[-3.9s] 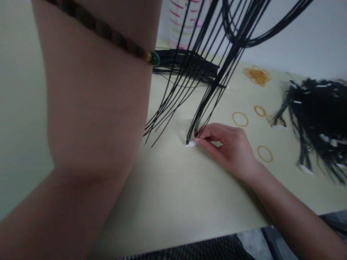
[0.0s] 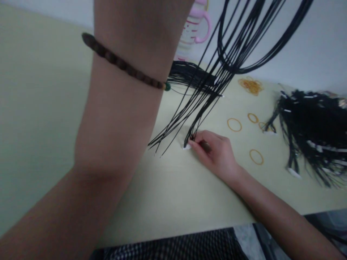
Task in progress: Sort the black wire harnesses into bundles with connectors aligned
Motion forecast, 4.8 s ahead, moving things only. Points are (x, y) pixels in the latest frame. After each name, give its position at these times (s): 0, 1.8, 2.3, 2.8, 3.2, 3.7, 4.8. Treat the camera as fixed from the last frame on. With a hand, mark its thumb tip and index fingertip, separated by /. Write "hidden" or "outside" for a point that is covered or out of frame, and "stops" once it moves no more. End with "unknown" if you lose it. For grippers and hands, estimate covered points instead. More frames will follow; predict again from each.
black wire harness with white connectors: (230, 58) outside outside (279, 10) hidden hidden hidden
right hand: (192, 143)/(194, 147) (208, 158)/(214, 150) (201, 140)/(208, 131) (241, 114)/(240, 96) (298, 50)/(278, 61) unknown

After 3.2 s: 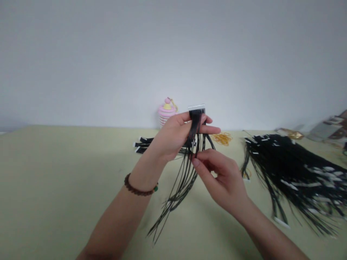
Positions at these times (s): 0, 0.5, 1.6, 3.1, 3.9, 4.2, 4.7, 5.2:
black wire harness with white connectors: (194, 144) (195, 145) (187, 145) (205, 154) (199, 140) stops
left hand: (207, 114)/(209, 122) (206, 115)/(209, 122) (190, 103)/(201, 110) (217, 132)/(215, 137) (205, 124)/(206, 125) (206, 128)/(206, 125) (209, 127)/(209, 127) (210, 126)/(208, 128)
right hand: (196, 163)/(193, 165) (207, 162)/(198, 168) (197, 196)/(200, 204) (244, 132)/(236, 134) (233, 134)/(227, 135) (228, 132)/(227, 130) (227, 131)/(227, 130) (220, 134)/(219, 133)

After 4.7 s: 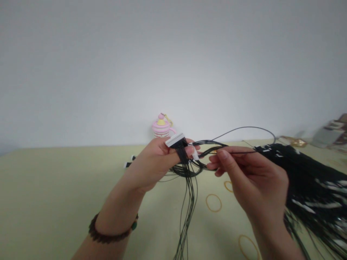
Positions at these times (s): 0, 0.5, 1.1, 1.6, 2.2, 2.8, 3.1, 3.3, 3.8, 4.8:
black wire harness with white connectors: (187, 165) (187, 165) (188, 165) (189, 165) (194, 165) (181, 161) (182, 161) (182, 161) (183, 165) (184, 168)
left hand: (196, 149)/(197, 147) (197, 148)/(197, 148) (196, 151)/(201, 147) (197, 150)/(201, 148) (200, 148)/(203, 148) (186, 141)/(189, 142) (188, 142)/(190, 144) (187, 142)/(189, 145) (189, 150)/(188, 154) (191, 153)/(193, 154)
right hand: (217, 153)/(217, 151) (209, 156)/(208, 154) (208, 156)/(206, 153) (206, 156)/(204, 156) (204, 155)/(204, 152) (246, 175)/(245, 172) (236, 176)/(232, 168) (229, 169)/(234, 153) (212, 158)/(213, 151) (206, 176)/(207, 176)

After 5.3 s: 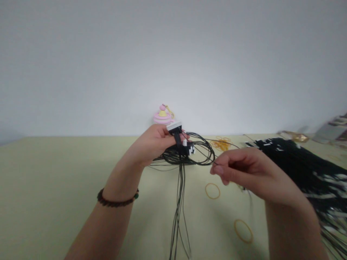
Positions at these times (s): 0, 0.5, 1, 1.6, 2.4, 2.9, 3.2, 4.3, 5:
black wire harness with white connectors: (182, 152) (174, 146) (178, 146) (170, 156) (171, 150) (173, 151) (180, 153) (171, 146) (174, 151)
left hand: (187, 137)/(189, 139) (175, 130)/(176, 131) (180, 128)/(183, 130) (175, 139)/(177, 139) (174, 135)/(176, 135) (175, 134)/(177, 134) (182, 137)/(185, 139) (171, 123)/(171, 122) (180, 132)/(181, 134)
right hand: (215, 170)/(218, 180) (318, 183)/(311, 194) (213, 194)/(209, 199) (222, 167)/(216, 172) (291, 253)/outside (211, 174)/(220, 172) (214, 158)/(215, 164) (192, 162)/(197, 163) (192, 162)/(199, 163)

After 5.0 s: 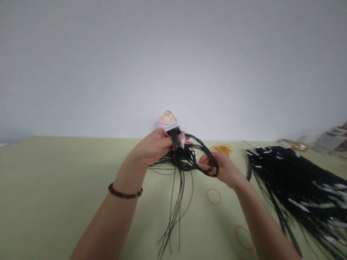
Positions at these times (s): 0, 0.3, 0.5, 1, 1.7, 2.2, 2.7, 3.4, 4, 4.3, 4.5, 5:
black wire harness with white connectors: (180, 155) (179, 154) (179, 155) (184, 159) (169, 140) (148, 141) (154, 143) (156, 143) (154, 141) stops
left hand: (187, 137)/(187, 139) (187, 138)/(187, 141) (187, 139)/(185, 141) (190, 143)/(192, 145) (158, 119)/(161, 124) (129, 112)/(134, 115) (136, 112)/(141, 116) (143, 112)/(148, 115) (138, 116)/(142, 118) (139, 117)/(144, 117) (141, 115)/(144, 117) (138, 111)/(142, 114)
right hand: (196, 166)/(202, 167) (197, 171)/(202, 170) (203, 170)/(205, 168) (215, 161)/(216, 159) (215, 158)/(212, 162) (206, 198)/(196, 183) (200, 194)/(200, 188) (203, 188)/(202, 186) (213, 183)/(214, 180) (215, 182)/(216, 180) (216, 182)/(215, 180) (206, 191)/(205, 184)

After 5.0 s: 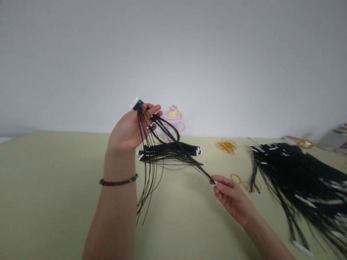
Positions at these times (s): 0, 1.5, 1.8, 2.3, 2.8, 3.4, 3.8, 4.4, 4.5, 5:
black wire harness with white connectors: (163, 136) (161, 136) (162, 136) (156, 137) (153, 132) (156, 132) (160, 136) (166, 137) stops
left hand: (146, 105)/(151, 107) (145, 106)/(148, 107) (144, 107)/(147, 107) (135, 107)/(137, 106) (123, 101)/(121, 100) (132, 103)/(133, 104) (142, 108)/(148, 105) (153, 124)/(155, 109) (151, 126)/(156, 109) (148, 109)/(153, 109)
right hand: (216, 186)/(214, 179) (216, 186)/(219, 189) (216, 194)/(210, 191) (210, 202)/(207, 197) (223, 184)/(217, 191) (210, 183)/(206, 186) (208, 186)/(201, 187) (216, 177)/(210, 183) (216, 177)/(213, 184) (216, 176)/(212, 185)

